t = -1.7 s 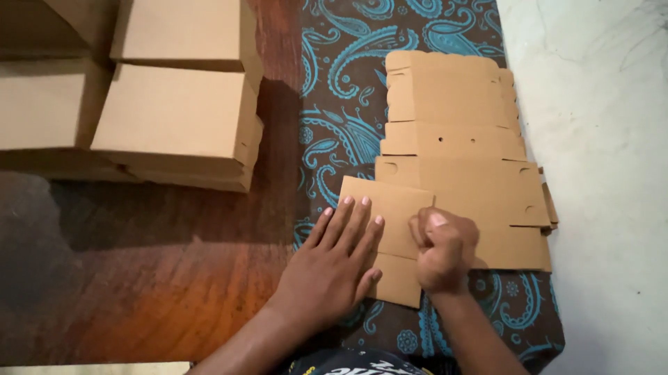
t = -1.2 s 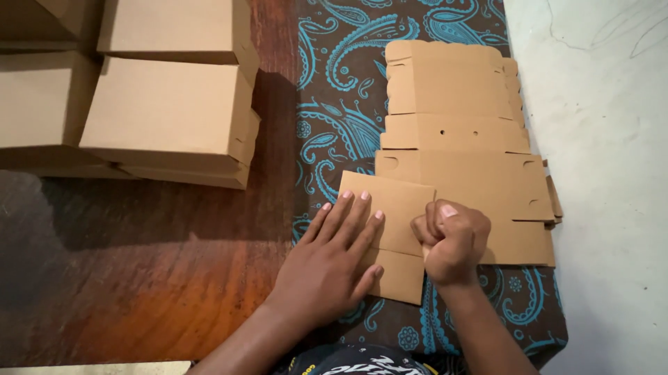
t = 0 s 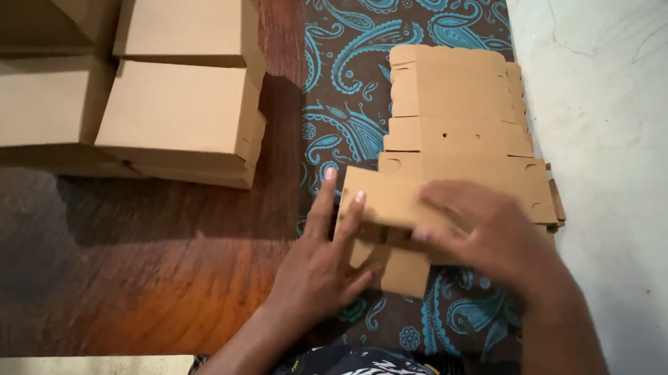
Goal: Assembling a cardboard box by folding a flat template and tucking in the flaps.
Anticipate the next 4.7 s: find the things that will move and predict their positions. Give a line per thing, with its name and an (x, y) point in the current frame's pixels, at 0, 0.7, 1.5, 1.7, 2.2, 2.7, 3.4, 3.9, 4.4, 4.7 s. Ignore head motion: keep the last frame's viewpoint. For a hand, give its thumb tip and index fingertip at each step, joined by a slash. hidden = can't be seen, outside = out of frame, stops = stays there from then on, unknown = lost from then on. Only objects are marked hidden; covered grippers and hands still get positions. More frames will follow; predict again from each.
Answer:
brown cardboard box template: (388, 224) (396, 192) (391, 201) (393, 200) (398, 187) stops
left hand: (380, 264)/(361, 196) (390, 284)/(380, 295) (414, 362)/(448, 333) (416, 358)/(414, 323) (429, 302)/(440, 283) (431, 292)/(431, 293) (429, 289)/(441, 281) (436, 285)/(456, 264) (355, 263)/(358, 255) (370, 257)/(368, 240)
right hand: (420, 232)/(420, 197) (520, 233)/(527, 211) (438, 254)/(422, 220) (442, 256)/(425, 240) (452, 273)/(450, 247) (455, 273)/(467, 240) (452, 269)/(466, 237) (453, 273)/(451, 254) (446, 272)/(444, 261) (379, 291)/(381, 257)

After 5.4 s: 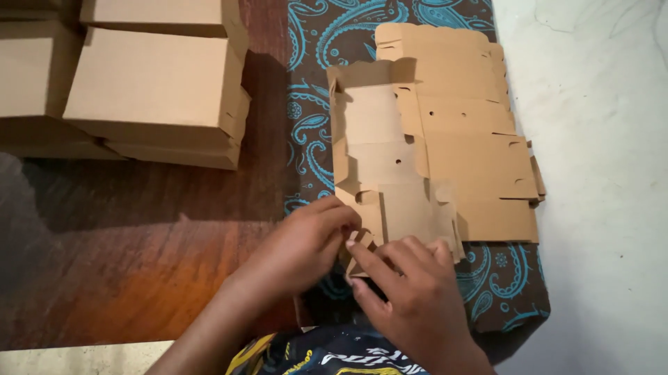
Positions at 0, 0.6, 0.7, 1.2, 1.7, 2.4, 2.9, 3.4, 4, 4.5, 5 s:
brown cardboard box template: (387, 169) (390, 167) (393, 165) (384, 169) (379, 168) (394, 170) (401, 171) (403, 167) (409, 164) stops
left hand: (342, 228)/(354, 233) (355, 230)/(370, 231) (345, 230)/(384, 217) (335, 250)/(399, 233) (360, 235)/(358, 229) (365, 257)/(354, 234) (354, 247)/(348, 244) (361, 235)/(343, 230) (361, 223)/(343, 220) (368, 231)/(353, 227) (364, 228)/(358, 228)
right hand: (354, 277)/(350, 246) (357, 274)/(368, 279) (367, 276)/(372, 277) (370, 287)/(364, 279) (371, 273)/(379, 264) (371, 259)/(381, 236) (370, 252)/(374, 238) (362, 252)/(369, 225) (365, 251)/(372, 225) (369, 246)/(377, 226) (366, 252)/(374, 222)

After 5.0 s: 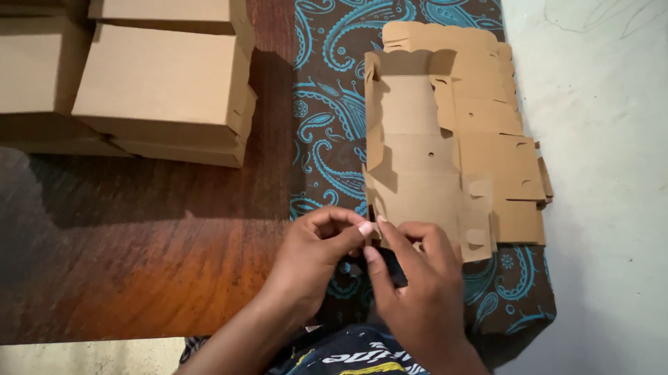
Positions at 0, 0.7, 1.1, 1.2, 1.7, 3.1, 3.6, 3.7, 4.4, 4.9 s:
brown cardboard box template: (417, 160) (422, 162) (426, 158) (427, 156) (417, 159) (399, 181) (389, 190) (389, 192) (391, 191) (407, 198)
left hand: (371, 226)/(365, 226) (370, 226)/(373, 235) (363, 229)/(367, 236) (363, 228)/(367, 235) (357, 223)/(359, 221) (451, 187)/(446, 182) (473, 222)/(462, 211) (470, 223)/(459, 210) (465, 222)/(460, 202) (384, 222)/(394, 194)
right hand: (373, 250)/(382, 220) (386, 237)/(390, 210) (400, 233)/(401, 214) (402, 231)/(403, 215) (395, 233)/(387, 204) (464, 195)/(463, 178) (456, 192)/(465, 176) (458, 189)/(468, 182) (469, 193)/(459, 188) (464, 207)/(494, 178)

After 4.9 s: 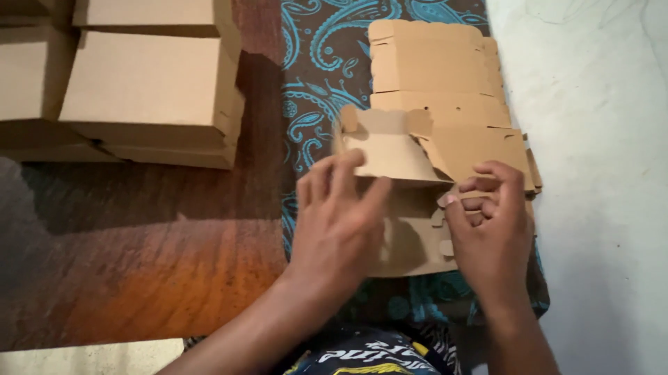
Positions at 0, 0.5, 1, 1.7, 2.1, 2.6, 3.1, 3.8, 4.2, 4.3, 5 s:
brown cardboard box template: (395, 192) (392, 193) (394, 191) (397, 201) (397, 201) (397, 197) (397, 199) (391, 196) (390, 203) (393, 204) (411, 186)
left hand: (371, 216)/(379, 187) (354, 215)/(352, 185) (350, 209)/(353, 190) (344, 193)/(335, 180) (342, 191)/(335, 177) (341, 189)/(334, 178) (340, 189)/(338, 177) (348, 194)/(333, 196) (343, 196)/(323, 201) (344, 186)/(326, 201) (476, 117)/(471, 111)
right hand: (450, 198)/(477, 169) (375, 220)/(357, 169) (353, 200)/(353, 191) (364, 205)/(358, 190) (363, 201)/(359, 187) (357, 210)/(356, 197) (357, 203)/(350, 192) (350, 213)/(340, 194) (474, 170)/(469, 164) (490, 157)/(505, 146) (483, 175)/(482, 138)

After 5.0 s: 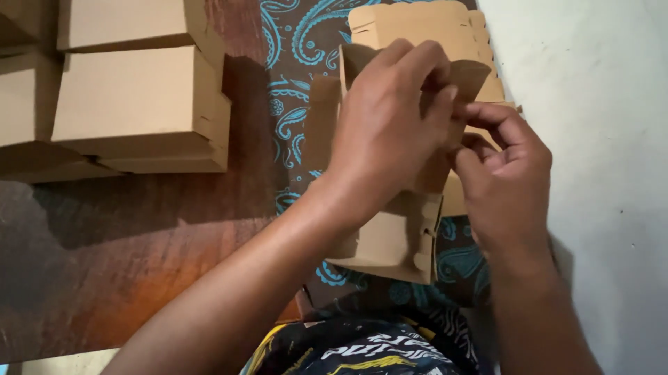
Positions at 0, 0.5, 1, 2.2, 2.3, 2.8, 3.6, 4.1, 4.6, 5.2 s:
brown cardboard box template: (388, 169) (391, 179) (391, 173) (394, 173) (395, 174) (389, 179) (388, 197) (387, 199) (389, 194) (390, 190)
left hand: (444, 93)/(436, 86) (437, 90)/(452, 51) (470, 127)/(468, 116) (461, 130)/(472, 116) (457, 136)/(468, 113) (441, 156)/(461, 130) (318, 133)/(306, 108) (338, 139)/(337, 138) (348, 143)/(343, 145) (349, 142)/(357, 129)
right hand: (462, 152)/(456, 113) (475, 132)/(475, 124) (487, 112)/(474, 115) (478, 109)/(477, 115) (480, 113)/(479, 112) (480, 129)/(467, 113) (486, 138)/(505, 79) (389, 151)/(387, 121) (363, 145)/(373, 124) (369, 145)/(389, 105)

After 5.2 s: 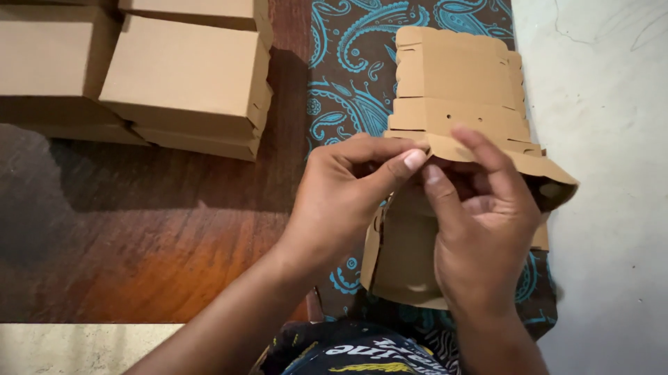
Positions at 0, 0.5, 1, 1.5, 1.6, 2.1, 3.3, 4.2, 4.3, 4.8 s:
brown cardboard box template: (447, 214) (441, 217) (456, 196) (450, 179) (450, 177) (446, 175) (441, 208) (417, 208) stops
left hand: (418, 160)/(423, 149) (377, 169)/(383, 158) (391, 148)/(396, 137) (386, 133)/(387, 127) (386, 127)/(386, 124) (376, 147)/(366, 145) (354, 236)/(389, 187) (353, 234)/(368, 190) (348, 234)/(366, 196) (370, 252)/(362, 194)
right hand: (430, 166)/(458, 131) (441, 187)/(480, 145) (554, 173)/(561, 122) (526, 158)/(547, 116) (536, 159)/(562, 112) (526, 168)/(539, 151) (497, 260)/(489, 198) (460, 265)/(470, 220) (460, 268)/(467, 220) (450, 271)/(472, 218)

